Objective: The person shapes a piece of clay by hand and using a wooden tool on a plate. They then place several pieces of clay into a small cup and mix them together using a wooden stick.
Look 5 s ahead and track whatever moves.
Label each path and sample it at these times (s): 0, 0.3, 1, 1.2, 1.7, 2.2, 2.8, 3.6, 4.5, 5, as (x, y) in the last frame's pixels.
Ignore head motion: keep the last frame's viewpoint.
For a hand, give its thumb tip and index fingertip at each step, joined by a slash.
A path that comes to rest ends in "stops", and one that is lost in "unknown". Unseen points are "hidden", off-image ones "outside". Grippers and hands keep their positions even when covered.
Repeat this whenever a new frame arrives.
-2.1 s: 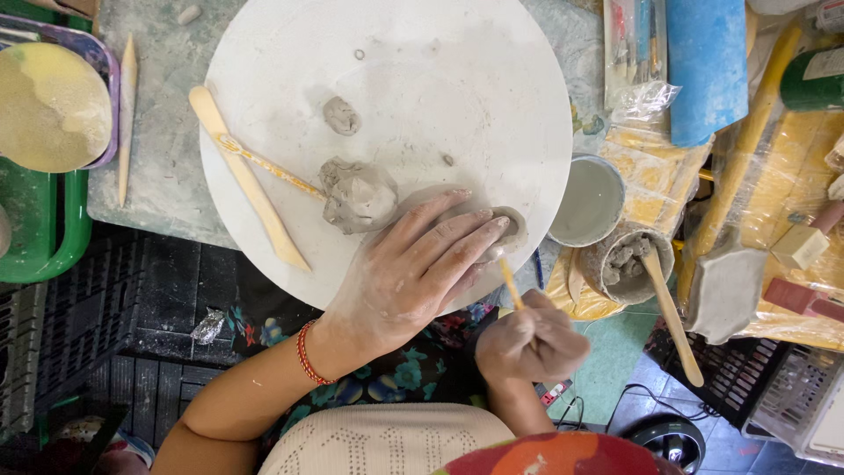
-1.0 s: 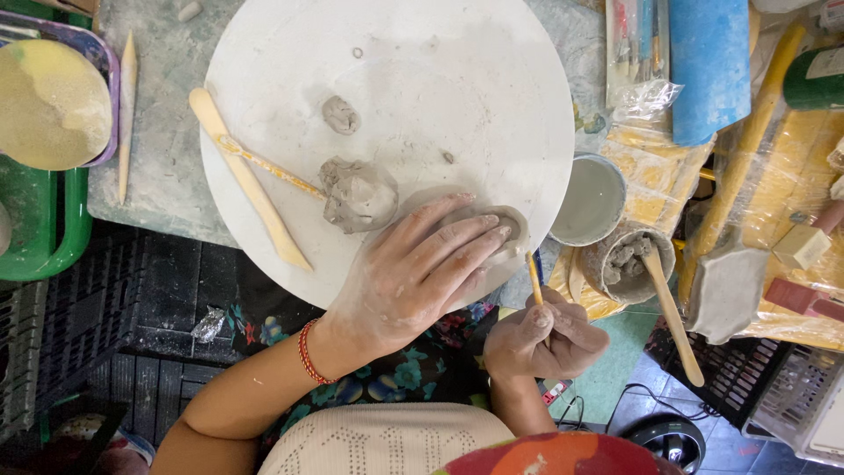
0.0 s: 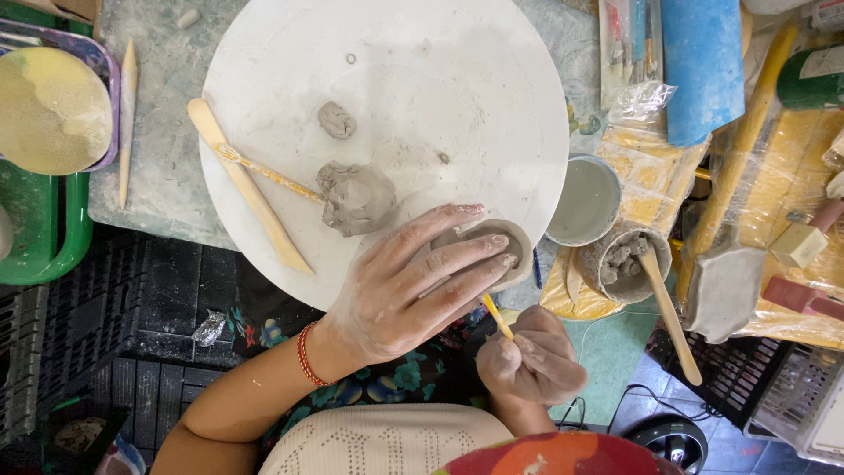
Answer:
small gray clay dish: (488, 253) (490, 259) (489, 268) (489, 268) (493, 272) (490, 268) (491, 274) (492, 292) (479, 291) (472, 309)
thin yellow paintbrush: (502, 325) (537, 313) (546, 317) (557, 327) (542, 339) (525, 336) (492, 346) (546, 306) (576, 321) (597, 335)
left hand: (486, 295)/(502, 262) (488, 300)/(506, 269) (480, 312)/(505, 286) (485, 310)/(507, 287) (481, 316)/(506, 293) (477, 311)/(502, 288) (481, 317)/(497, 285) (473, 328)/(488, 287) (462, 330)/(466, 301) (450, 346)/(459, 320)
right hand: (507, 342)/(535, 340) (542, 343)/(568, 345) (554, 340)/(575, 346) (566, 354)/(587, 354) (550, 357)/(577, 357) (544, 359)/(565, 361) (508, 361)/(537, 355) (556, 336)/(575, 334) (589, 336)/(612, 338) (643, 329)/(623, 320)

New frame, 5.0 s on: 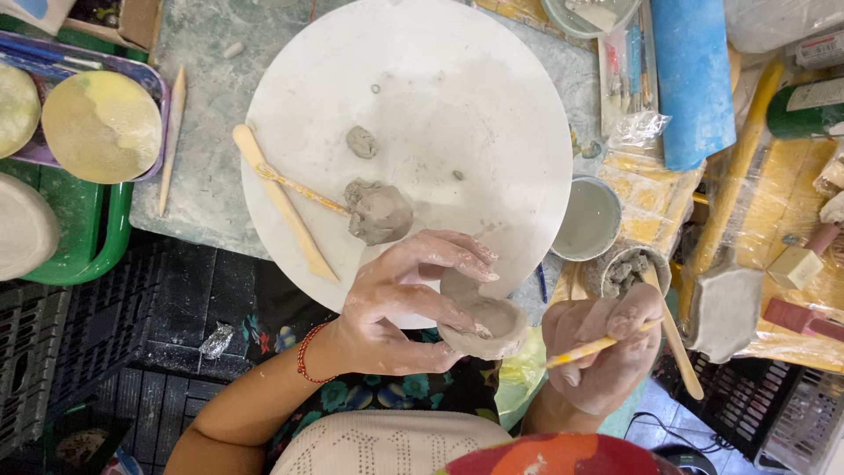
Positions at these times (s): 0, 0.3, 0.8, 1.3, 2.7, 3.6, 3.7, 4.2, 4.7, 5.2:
small gray clay dish: (480, 318) (479, 319) (484, 329) (486, 330) (488, 329) (483, 325) (484, 326) (472, 284) (467, 286) (440, 264)
thin yellow paintbrush: (596, 346) (569, 342) (587, 356) (597, 359) (592, 338) (590, 325) (597, 324) (582, 333) (594, 292) (572, 267)
left hand: (459, 353)/(467, 327) (459, 355)/(467, 332) (463, 361)/(471, 337) (462, 368)/(475, 339) (465, 365)/(478, 341) (463, 366)/(474, 335) (462, 365)/(473, 334) (476, 322)/(476, 288) (463, 325)/(469, 303) (478, 318)/(455, 261)
right hand: (639, 340)/(621, 332) (607, 338)/(597, 324) (630, 349)/(618, 338) (649, 329)/(624, 327) (630, 320)/(624, 316) (627, 315)/(635, 308) (629, 319)/(634, 312) (606, 340)/(623, 319) (606, 291)/(637, 295) (591, 276)/(624, 291)

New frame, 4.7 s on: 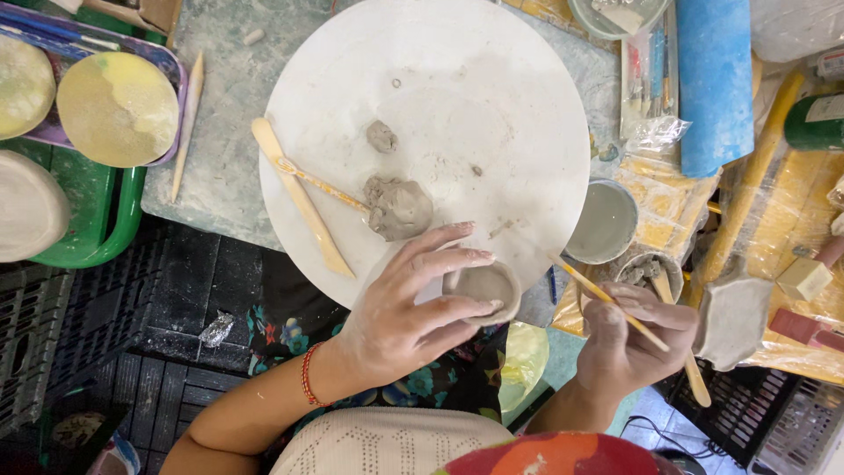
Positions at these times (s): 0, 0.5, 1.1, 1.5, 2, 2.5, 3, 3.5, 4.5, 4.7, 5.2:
small gray clay dish: (481, 290) (457, 266) (460, 268) (448, 268) (438, 274) (449, 269) (449, 269) (441, 282) (430, 291) (431, 290) (426, 284)
thin yellow paintbrush: (609, 302) (588, 277) (556, 214) (515, 184) (515, 184) (515, 184) (515, 184) (511, 186) (481, 283) (476, 278) (475, 266)
left hand: (474, 328)/(484, 307) (490, 322)/(475, 264) (482, 294)/(472, 228) (452, 303)/(449, 230) (445, 310)/(443, 228) (448, 308)/(448, 227) (451, 312)/(451, 225) (437, 322)/(452, 226) (434, 334)/(457, 225) stops
right hand: (616, 303)/(646, 308) (601, 287)/(633, 303) (558, 260)/(564, 237) (580, 246)/(588, 236) (605, 248)/(592, 263) (452, 355)/(467, 297) (447, 351)/(465, 291) (527, 222)/(547, 224) (545, 278)/(539, 270) (535, 274)/(527, 265) (530, 267)/(524, 256)

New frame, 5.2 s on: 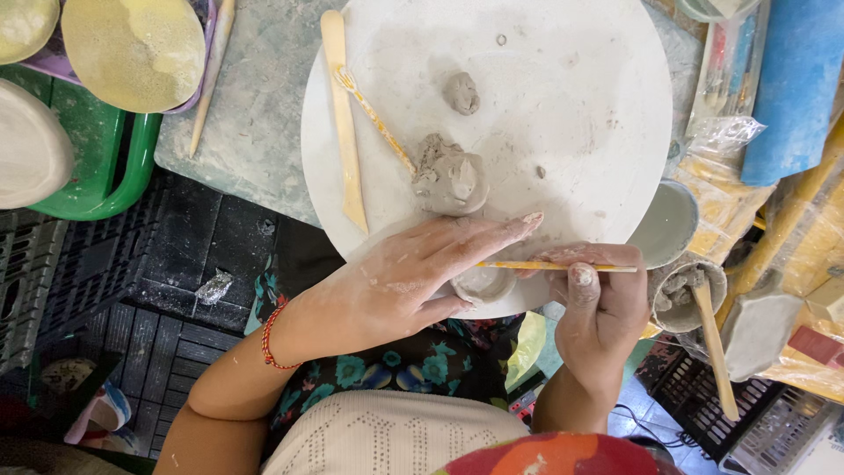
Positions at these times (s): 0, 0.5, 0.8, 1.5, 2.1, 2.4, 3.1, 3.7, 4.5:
small gray clay dish: (483, 277) (483, 275) (487, 275) (498, 272) (519, 274) (515, 272) (525, 276) (521, 274) (517, 273)
thin yellow paintbrush: (554, 265) (576, 294) (560, 301) (580, 316) (610, 313) (610, 279) (588, 298) (596, 280) (612, 248)
left hand: (477, 325)/(531, 217) (475, 323)/(530, 218) (490, 320)/(528, 217) (508, 320)/(544, 220) (531, 304)/(547, 220) (526, 307)/(545, 222) (525, 315)/(547, 225) (524, 310)/(546, 225) (515, 313)/(541, 224)
right hand: (587, 268)/(578, 255) (616, 312)/(615, 291) (597, 320)/(599, 302) (624, 339)/(623, 321) (656, 329)/(646, 316) (672, 277)/(646, 279) (646, 300)/(615, 301) (650, 260)/(627, 272) (662, 214)/(635, 233)

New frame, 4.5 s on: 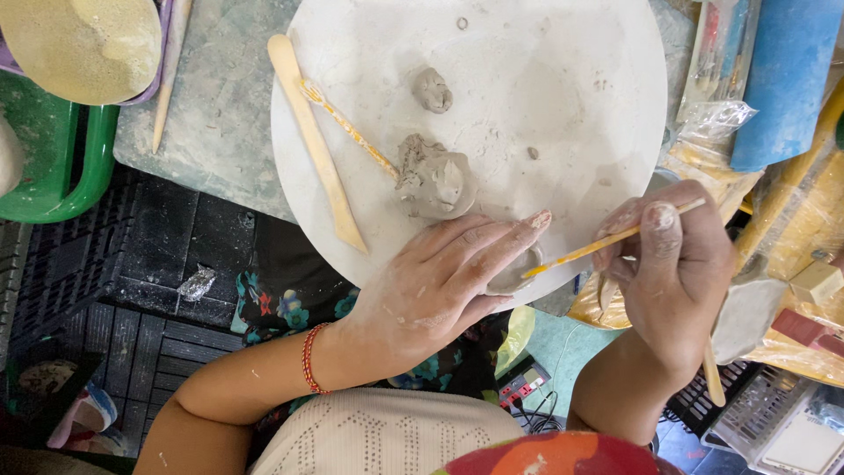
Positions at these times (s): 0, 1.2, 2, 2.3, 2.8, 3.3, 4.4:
small gray clay dish: (512, 269) (475, 266) (520, 339) (524, 320) (554, 360) (582, 341) (815, 329)
thin yellow paintbrush: (609, 240) (645, 205) (574, 204) stops
round white turntable plate: (468, 129) (478, 129) (483, 164) stops
left hand: (509, 309)/(537, 219) (444, 305)/(500, 230) (491, 388)/(519, 241) (514, 385)/(526, 240) (529, 407)/(568, 347) (641, 425)/(650, 324) outside/(840, 376)
right hand: (661, 205)/(633, 224) (683, 257)/(686, 243) (499, 321)/(548, 312) (512, 334)/(540, 331) (536, 357)/(570, 360) (583, 370)/(622, 382) outside

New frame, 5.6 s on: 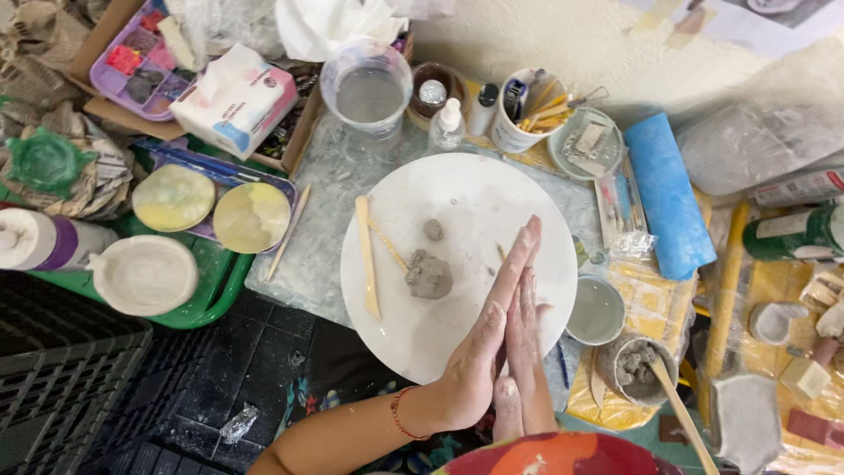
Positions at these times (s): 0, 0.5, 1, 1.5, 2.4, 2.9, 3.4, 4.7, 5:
large gray clay lump: (429, 276) (434, 278) (556, 212) (527, 198) (526, 215) (529, 225) (578, 239) (584, 230) hidden
small gray clay lump: (433, 230) (434, 230) (437, 224) (463, 208) hidden hidden hidden hidden hidden
left hand: (487, 316)/(517, 242) (416, 247)/(428, 213) (436, 234)/(433, 220) (464, 224)/(464, 210) (517, 173)/(525, 223) (536, 179)/(502, 212) (566, 201)/(534, 225) (533, 169)/(516, 189) (522, 181)/(545, 192)
right hand: (498, 364)/(512, 284) (436, 307)/(448, 258) (542, 240)/(578, 206) (524, 216)/(558, 186) (539, 224)/(552, 234) (596, 220)/(564, 248) (611, 233)/(586, 214) (579, 247)/(613, 246) (610, 235)/(623, 225)

